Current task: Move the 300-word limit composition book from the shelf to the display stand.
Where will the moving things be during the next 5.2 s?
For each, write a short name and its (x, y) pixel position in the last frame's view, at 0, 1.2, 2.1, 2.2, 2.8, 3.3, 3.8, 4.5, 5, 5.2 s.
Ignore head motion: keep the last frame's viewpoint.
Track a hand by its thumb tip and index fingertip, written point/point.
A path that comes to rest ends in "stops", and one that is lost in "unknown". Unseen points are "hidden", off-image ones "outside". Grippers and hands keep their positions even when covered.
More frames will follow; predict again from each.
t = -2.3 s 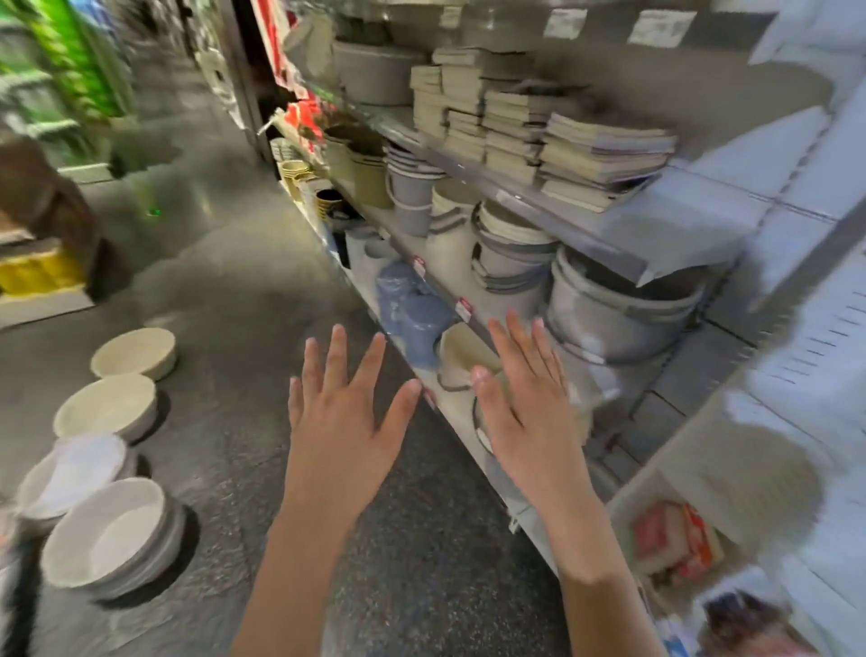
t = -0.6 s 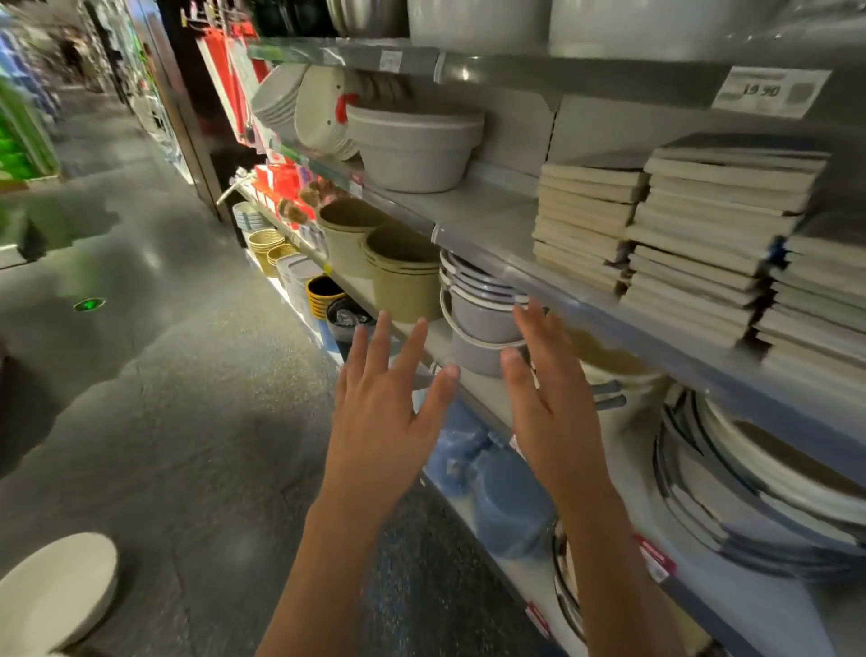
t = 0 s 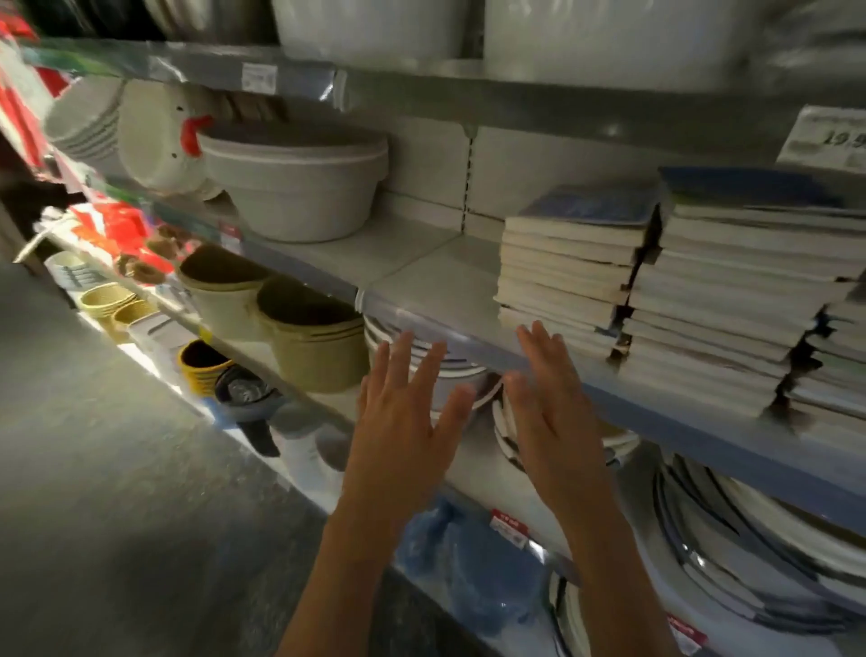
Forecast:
blue 300-word composition books: (585, 217) (582, 215) (560, 215) (555, 216) (539, 222) (508, 244) (462, 287) outside hidden hidden
left hand: (468, 388)/(441, 331) (540, 271)/(547, 212) (515, 261)/(517, 215) (509, 264)/(512, 216) (497, 228)/(505, 209) (457, 275)/(463, 236) (412, 338)/(407, 284) outside unknown
right hand: (518, 372)/(521, 328) (572, 277)/(614, 229) (562, 270)/(581, 232) (557, 270)/(585, 228) (525, 286)/(557, 244) (522, 292)/(565, 256) (449, 355)/(494, 309) outside unknown

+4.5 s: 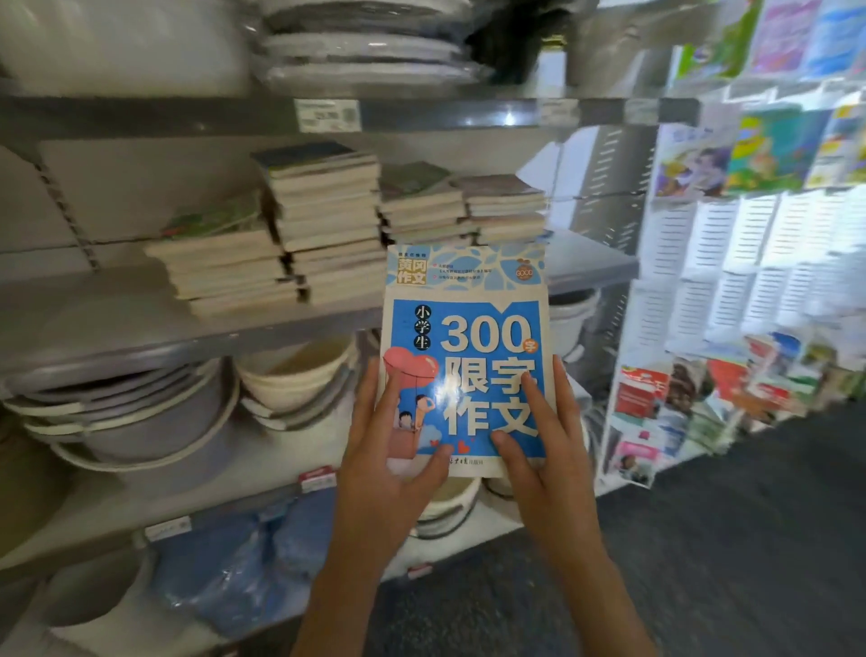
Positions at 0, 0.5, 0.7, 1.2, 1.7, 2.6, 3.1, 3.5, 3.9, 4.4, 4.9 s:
blue 300-word composition books: (465, 359) (722, 409) (830, 427) outside outside outside outside outside outside outside outside
left hand: (446, 442)/(391, 363) (780, 503)/(712, 401) outside/(816, 407) outside outside outside outside outside outside outside outside
right hand: (490, 429)/(518, 368) (861, 519)/outside outside outside outside outside outside outside outside outside outside

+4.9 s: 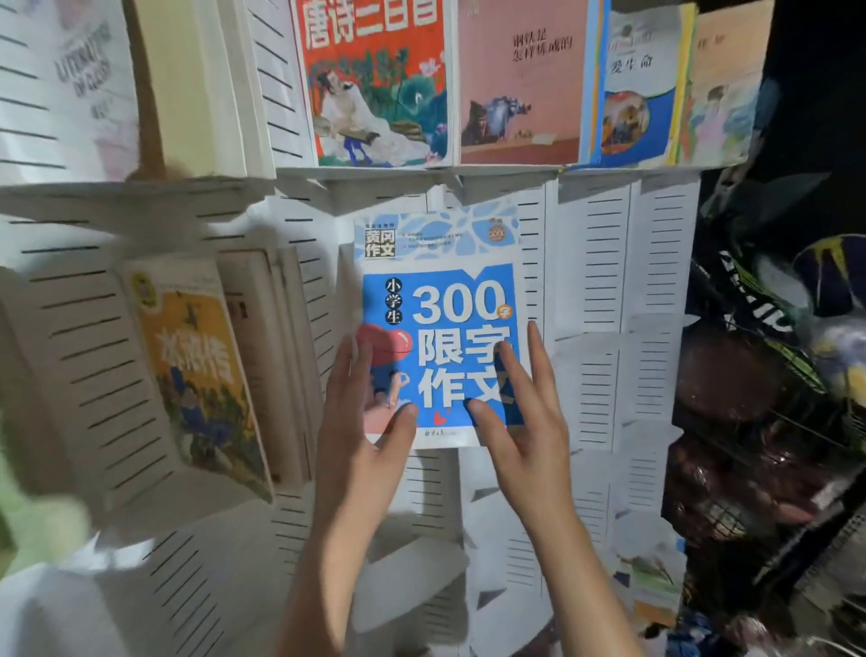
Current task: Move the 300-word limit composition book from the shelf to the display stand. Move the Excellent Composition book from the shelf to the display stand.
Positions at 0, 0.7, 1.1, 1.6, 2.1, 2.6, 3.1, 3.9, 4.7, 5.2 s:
blue 300-word composition books: (440, 329) (393, 322) (395, 330) (393, 331) (385, 331) (374, 328) (370, 312) (370, 312) hidden hidden
left hand: (403, 405)/(362, 338) (397, 370)/(392, 329) (421, 359)/(408, 325) (421, 347)/(403, 312) (428, 350)/(404, 322) (442, 349)/(418, 330) (446, 506)/(377, 435) unknown
right hand: (473, 398)/(500, 340) (443, 372)/(455, 326) (451, 376)/(465, 327) (434, 361)/(464, 308) (439, 363)/(467, 314) (445, 379)/(465, 332) (495, 457)/(480, 395) unknown

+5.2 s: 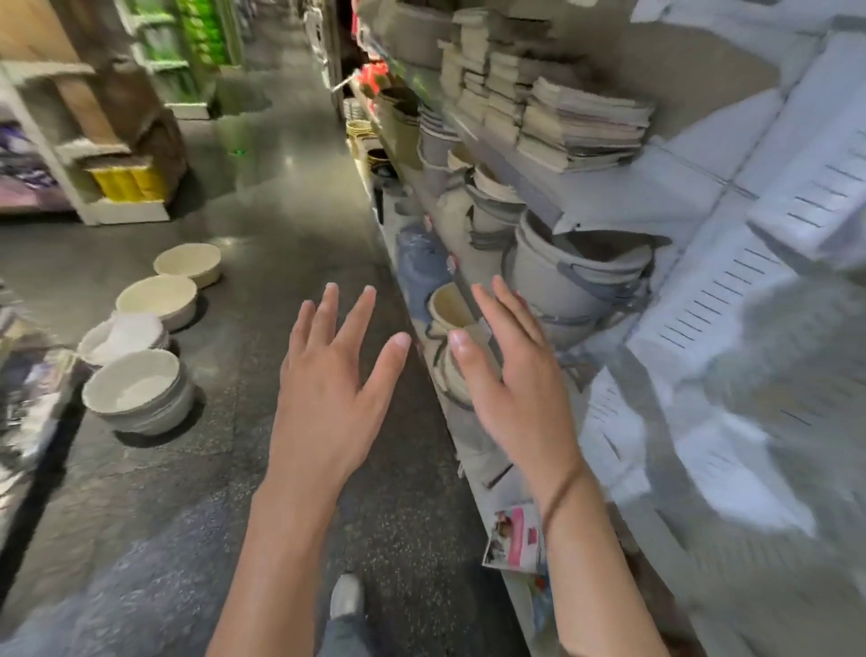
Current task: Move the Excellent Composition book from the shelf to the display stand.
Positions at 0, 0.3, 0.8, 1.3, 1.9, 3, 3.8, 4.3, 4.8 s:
left hand: (399, 335)/(370, 282) (329, 187)/(316, 164) (340, 123)/(337, 113) (342, 69)/(335, 64) (332, 51)/(334, 50) (403, 38)/(416, 40) (446, 47)/(459, 43) (452, 55)/(462, 42) (449, 58)/(459, 44)
right hand: (460, 331)/(473, 282) (374, 193)/(401, 176) (365, 127)/(388, 122) (363, 68)/(376, 66) (350, 53)/(363, 52) (413, 41)/(434, 43) (453, 58)/(464, 42) (458, 64)/(466, 47) (452, 55)/(460, 45)

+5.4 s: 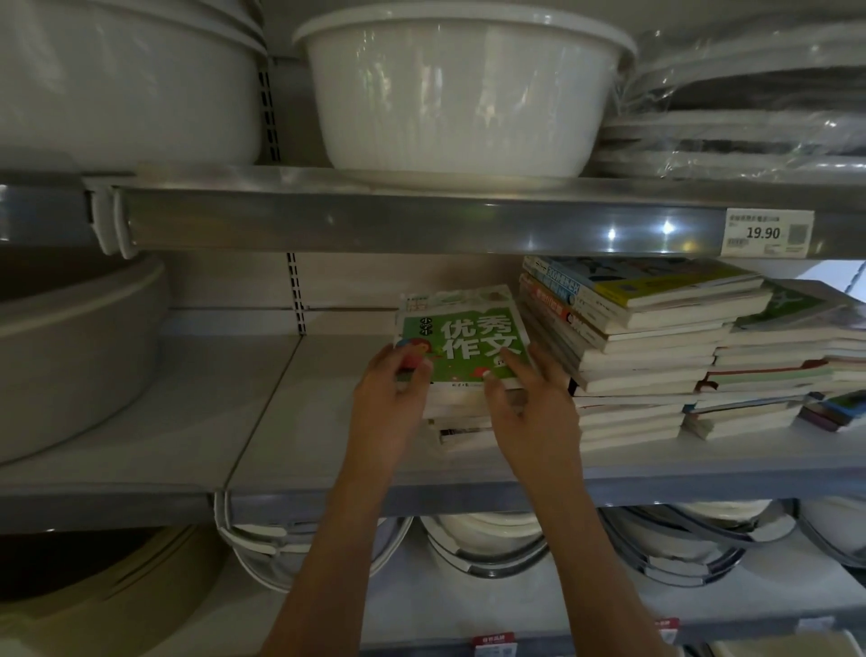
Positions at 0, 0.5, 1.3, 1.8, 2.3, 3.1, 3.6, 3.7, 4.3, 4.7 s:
green Excellent Composition books: (463, 341) (461, 381) (478, 480) outside hidden hidden hidden hidden outside outside
left hand: (423, 359)/(429, 342) (415, 431)/(403, 382) (413, 573)/(402, 484) outside unknown
right hand: (489, 375)/(500, 348) (474, 441)/(495, 393) (530, 575)/(542, 507) outside unknown

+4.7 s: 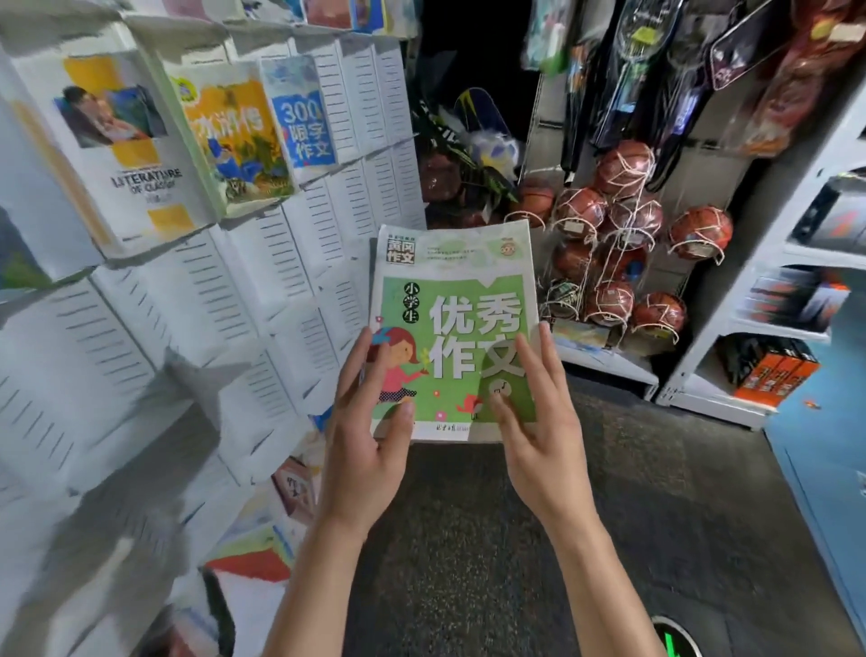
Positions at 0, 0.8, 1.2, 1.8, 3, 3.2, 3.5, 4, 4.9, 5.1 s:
green Excellent Composition books: (453, 332) (476, 195) (458, 173) (408, 127) (353, 106) stops
left hand: (409, 394)/(390, 338) (454, 228)/(443, 200) (446, 200)/(430, 180) (398, 155)/(385, 132) (351, 137)/(337, 107) (362, 128)/(337, 120) (370, 121)/(344, 112) (357, 116)/(338, 110) (367, 115)/(352, 111) (369, 117)/(354, 113)
right hand: (492, 395)/(514, 331) (499, 224)/(508, 193) (478, 195)/(482, 168) (427, 146)/(429, 123) (373, 130)/(373, 111) (371, 131)/(372, 113) (371, 131)/(372, 111) (361, 143)/(367, 113) stops

